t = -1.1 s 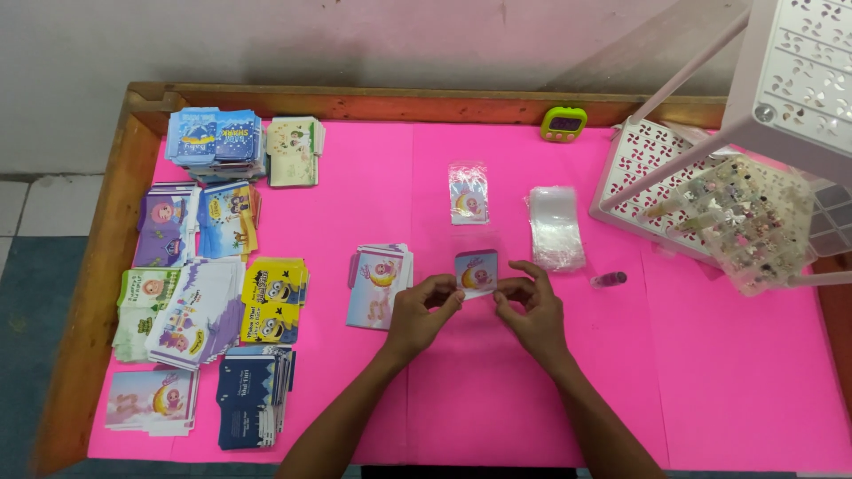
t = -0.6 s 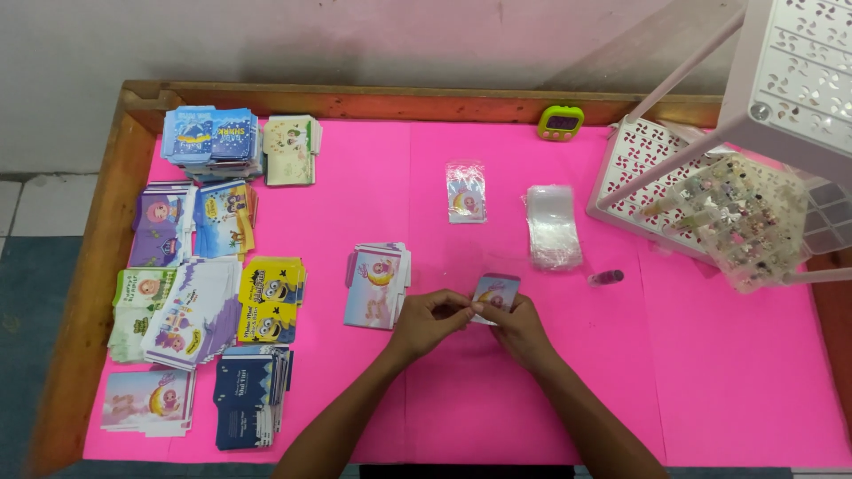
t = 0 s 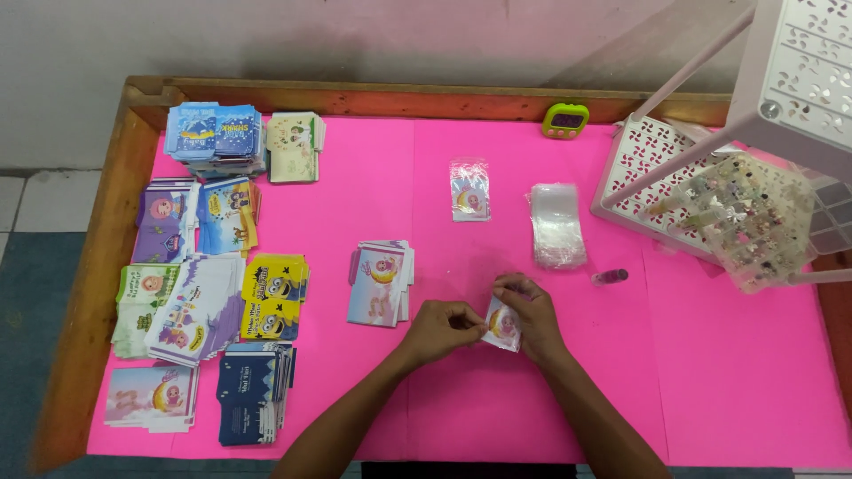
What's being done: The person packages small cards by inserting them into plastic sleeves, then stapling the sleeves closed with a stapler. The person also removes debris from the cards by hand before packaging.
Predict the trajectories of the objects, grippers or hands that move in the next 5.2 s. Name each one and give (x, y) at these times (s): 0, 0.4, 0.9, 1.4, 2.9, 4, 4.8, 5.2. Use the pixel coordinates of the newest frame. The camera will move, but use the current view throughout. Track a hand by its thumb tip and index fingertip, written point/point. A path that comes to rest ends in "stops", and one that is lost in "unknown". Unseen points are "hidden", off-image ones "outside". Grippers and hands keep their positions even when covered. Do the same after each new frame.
folded cartoon card in clear plastic sleeve: (505, 323) (488, 281) (461, 323) (453, 312) (467, 196) stops
unfolded moon cartoon card with white back: (377, 286) (377, 286) (377, 286) (377, 286) (377, 286) (376, 281) (433, 274) (468, 311)
left hand: (481, 333)/(483, 326) (473, 305)/(472, 298) (466, 296)/(465, 293) (470, 292)/(446, 264) (471, 298)/(473, 288) (414, 281)/(389, 272) (408, 272)/(413, 270) (465, 296)/(462, 277)
right hand: (497, 293)/(501, 286) (501, 282)/(495, 280) (476, 316)/(468, 319) (487, 305)/(483, 302) (451, 223)/(464, 208) (480, 306)/(493, 282) (491, 298)/(494, 280) (485, 302)/(492, 284)

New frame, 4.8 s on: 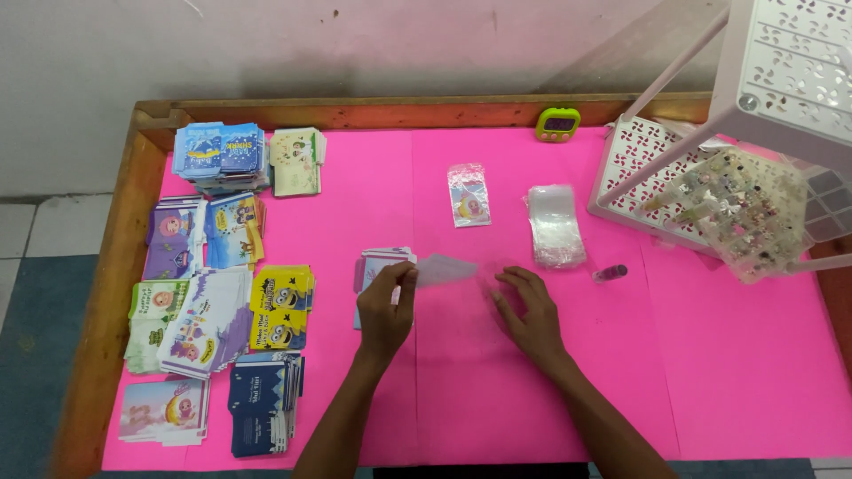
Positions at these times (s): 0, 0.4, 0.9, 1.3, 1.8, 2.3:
unfolded moon cartoon card with white back: (438, 271) (473, 308) (467, 294) (465, 289) (461, 285) (457, 284)
small purple glue stick: (611, 273) (611, 273) (611, 273) (608, 270) (483, 292) (483, 303)
left hand: (413, 270)/(418, 268) (470, 293)/(466, 274) (477, 311)/(471, 290) (476, 313)/(480, 295) (475, 309)/(473, 291) (472, 309)/(478, 300)
right hand: (495, 295)/(497, 277) (490, 299)/(495, 282) (557, 280)/(567, 281) (589, 269)/(616, 268) (476, 293)/(481, 278) (471, 309)/(475, 287)

